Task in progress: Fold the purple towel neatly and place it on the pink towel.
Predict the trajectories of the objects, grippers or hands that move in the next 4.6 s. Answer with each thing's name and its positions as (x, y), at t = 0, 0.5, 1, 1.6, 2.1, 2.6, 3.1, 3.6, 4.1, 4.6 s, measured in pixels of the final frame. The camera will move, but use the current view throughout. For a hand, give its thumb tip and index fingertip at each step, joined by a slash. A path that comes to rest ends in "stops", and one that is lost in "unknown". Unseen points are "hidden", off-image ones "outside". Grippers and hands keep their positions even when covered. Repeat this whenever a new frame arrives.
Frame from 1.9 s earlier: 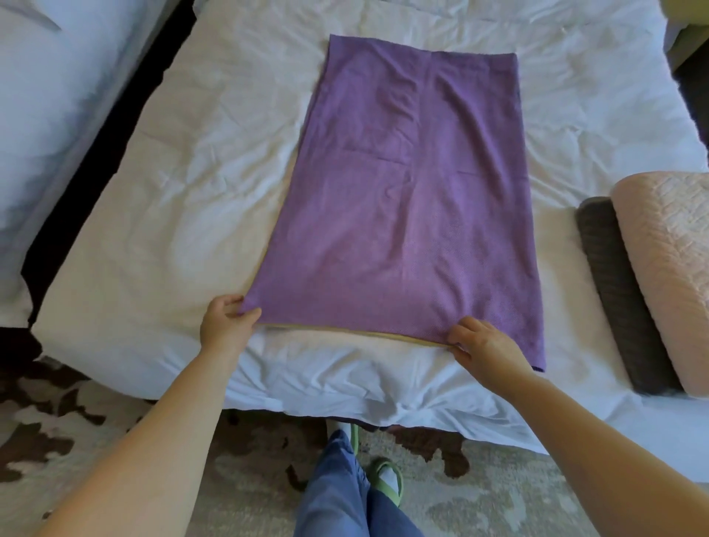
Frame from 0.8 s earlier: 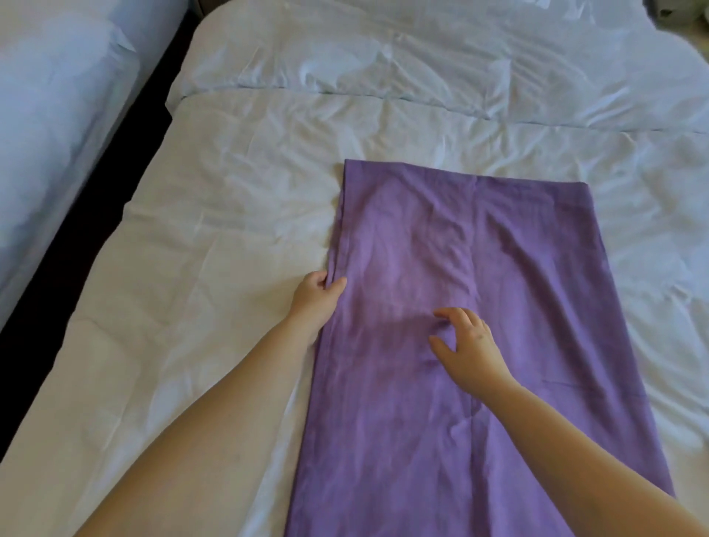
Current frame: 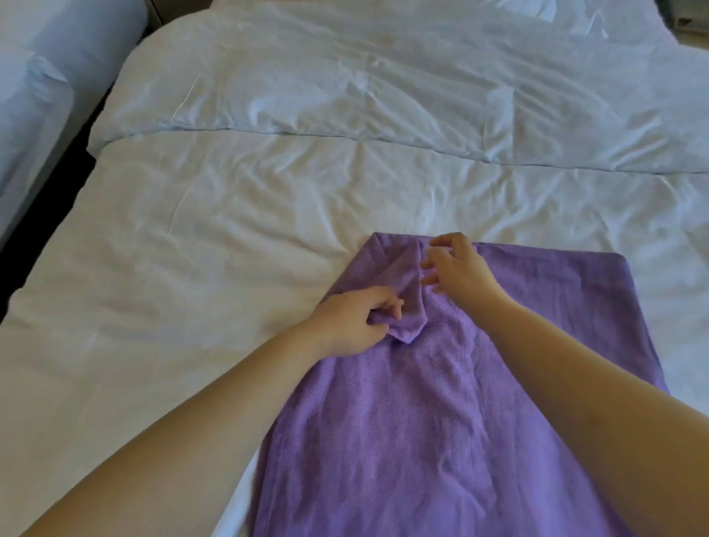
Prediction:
purple towel: (471, 437) (469, 439) (472, 437) (473, 432) (447, 436) (431, 423) (427, 419) (422, 415) stops
left hand: (384, 323)/(400, 319) (378, 319)/(371, 268) (277, 240)/(280, 233) (323, 214)/(327, 217) (344, 221)/(342, 223) (326, 224)/(322, 228) (323, 225)/(316, 227) (439, 269)/(441, 244) (437, 281)/(433, 245) (413, 263)/(394, 228)
right hand: (423, 251)/(420, 244) (425, 295)/(431, 278) (405, 251)/(411, 229) (437, 251)/(436, 225) (521, 250)/(526, 253) (606, 255)/(615, 272) (610, 245)/(625, 258) (538, 251)/(544, 225) (523, 279)/(527, 248) (571, 274)/(588, 249)

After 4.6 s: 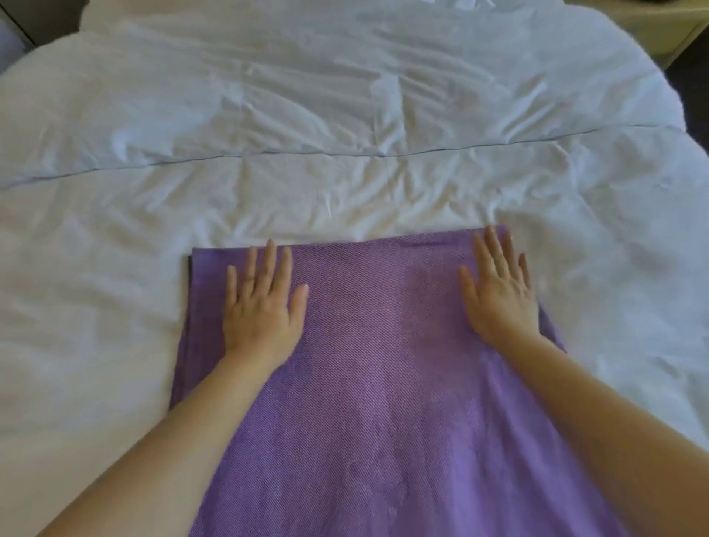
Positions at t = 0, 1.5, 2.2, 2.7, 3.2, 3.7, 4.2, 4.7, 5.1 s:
purple towel: (382, 421) (382, 421) (380, 468) (396, 532) (396, 478) (379, 382) (380, 391) (379, 388) (389, 505)
left hand: (302, 285)/(281, 250) outside outside unknown
right hand: (464, 265)/(482, 234) outside outside unknown

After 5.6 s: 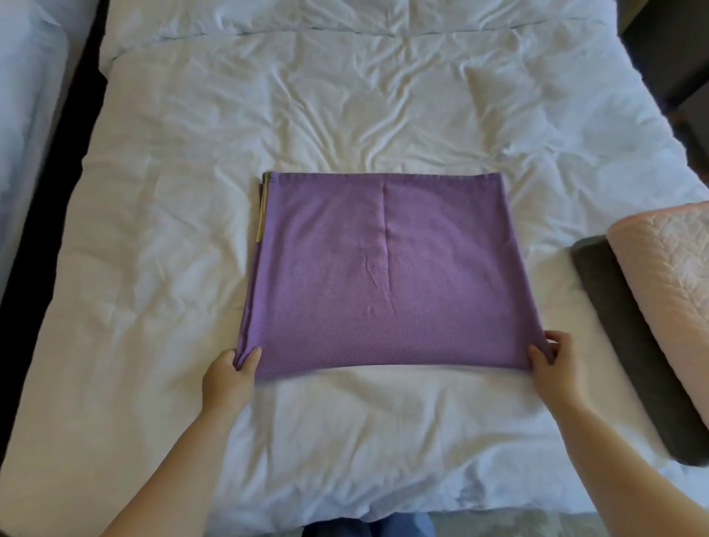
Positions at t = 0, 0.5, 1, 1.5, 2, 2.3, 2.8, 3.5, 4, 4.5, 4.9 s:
purple towel: (388, 269) (385, 275) (385, 275) (385, 275) (385, 275) (389, 284) (388, 270) (450, 268) (452, 272) stops
left hand: (254, 348)/(244, 371) (375, 337)/(373, 308) (373, 269)/(371, 240) (367, 211)/(363, 184) (300, 202)/(275, 179) (278, 250)/(265, 255) (283, 291)/(276, 291) (536, 350)/(529, 311) (451, 338)/(439, 303) (428, 246)/(414, 213) (419, 192)/(408, 164)
right hand: (532, 349)/(542, 338) (416, 325)/(424, 294) (417, 266)/(428, 238) (420, 205)/(427, 177) (449, 187)/(462, 168) (374, 249)/(382, 225) (382, 316)/(386, 290) (551, 310)/(533, 319) (523, 338)/(536, 325) (476, 239)/(485, 208) (473, 179)/(479, 192)

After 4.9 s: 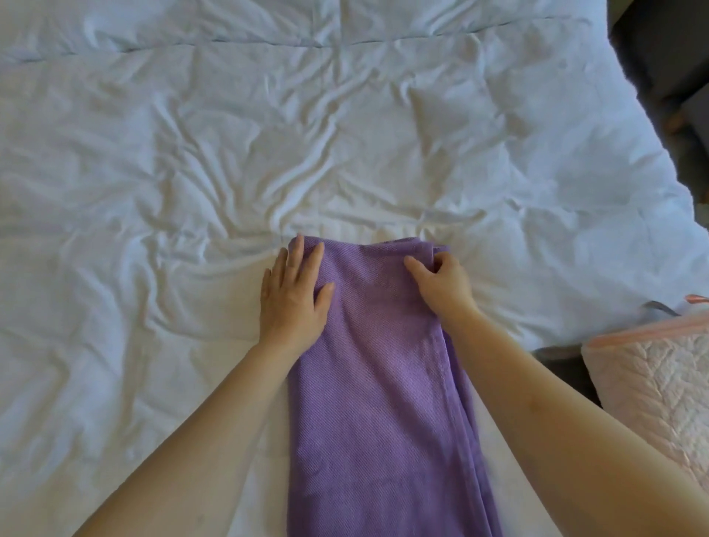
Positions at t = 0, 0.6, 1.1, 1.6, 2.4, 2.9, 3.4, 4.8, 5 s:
purple towel: (382, 387) (381, 370) (380, 387) (380, 387) (427, 469) (421, 456) (440, 486) outside outside
left hand: (330, 281)/(316, 241) (328, 244)/(313, 242) (346, 324)/(336, 286) (334, 469)/(313, 424) (356, 454)/(325, 411) (379, 327)/(354, 292) (400, 347)/(389, 320) outside outside
right hand: (407, 256)/(416, 272) (422, 250)/(435, 236) (423, 328)/(439, 289) (442, 445)/(470, 402) outside outside outside outside outside

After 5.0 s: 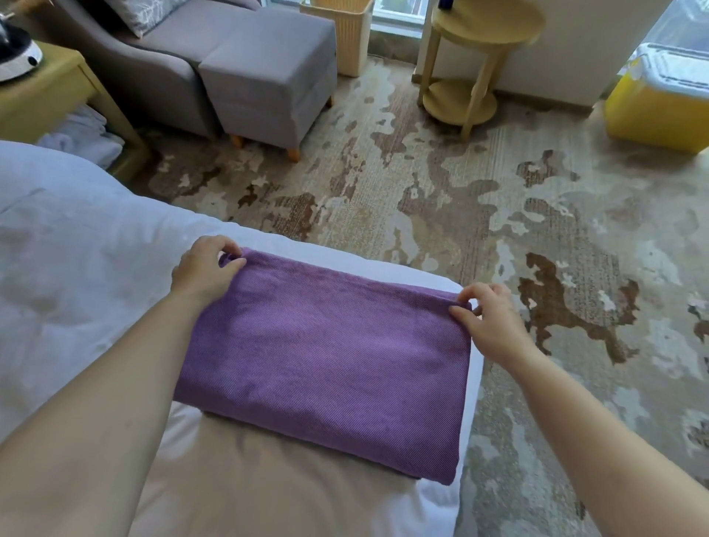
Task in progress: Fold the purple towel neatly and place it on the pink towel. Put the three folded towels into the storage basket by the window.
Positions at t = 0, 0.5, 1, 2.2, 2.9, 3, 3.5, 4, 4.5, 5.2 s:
purple towel: (332, 360) (330, 358) (327, 356) (333, 354) (332, 355) (332, 355) (332, 355) (326, 357) (330, 358) (503, 420)
pink quilted towel: (360, 300) (360, 300) (360, 300) (360, 300) (360, 300) hidden hidden hidden hidden (428, 402)
dark gray towel: (310, 445) (310, 445) (310, 445) (310, 445) (310, 445) (310, 445) (310, 445) (314, 446) (315, 454) outside
left hand: (244, 256)/(240, 255) (246, 250)/(251, 238) (256, 241)/(248, 248) (203, 294)/(183, 308) (275, 301)/(267, 267) (273, 308)/(266, 269) (240, 344)/(226, 308) (227, 324)/(221, 300) (217, 338)/(236, 350) (199, 436)/(249, 397)
right hand: (451, 308)/(454, 305) (452, 291)/(452, 292) (452, 288)/(451, 292) (444, 312)/(450, 319) (402, 322)/(427, 291) (398, 325)/(425, 289) (405, 371)/(431, 335) (426, 364)/(440, 338) (436, 363)/(424, 370) outside/(698, 425)

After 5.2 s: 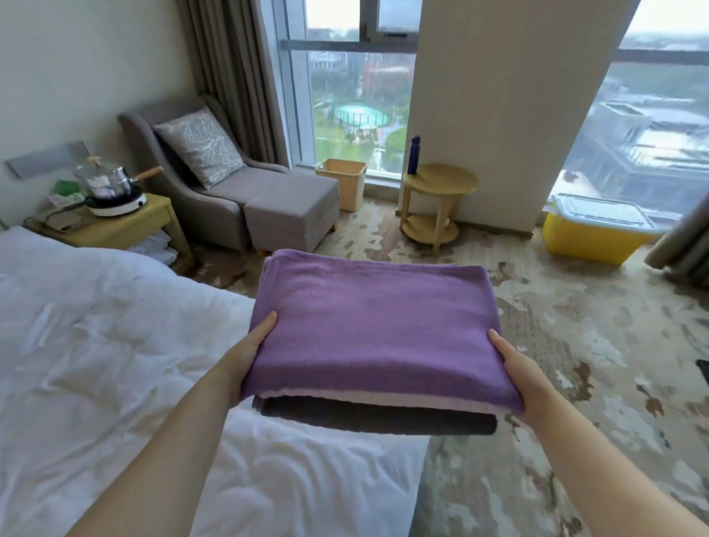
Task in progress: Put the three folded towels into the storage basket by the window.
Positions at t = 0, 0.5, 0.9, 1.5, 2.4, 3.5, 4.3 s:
purple towel: (379, 330) (525, 267) (557, 229) (476, 156) (407, 124) (359, 95) (351, 98)
pink quilted towel: (382, 399) (534, 321) (568, 275) (481, 185) (414, 139) (362, 105) (350, 107)
dark gray towel: (377, 417) (525, 339) (561, 291) (476, 196) (412, 150) (361, 112) (349, 112)
left hand: (279, 310)/(285, 330) (444, 246)/(429, 268) (484, 210)/(475, 228) (428, 142)/(420, 161) (376, 117)/(372, 132) (337, 88)/(335, 100) (330, 90)/(330, 102)
right hand: (484, 332)/(469, 346) (626, 265)/(605, 285) (642, 229)/(621, 249) (530, 157)/(522, 173) (440, 119)/(437, 132) (383, 94)/(380, 100) (371, 94)/(368, 103)

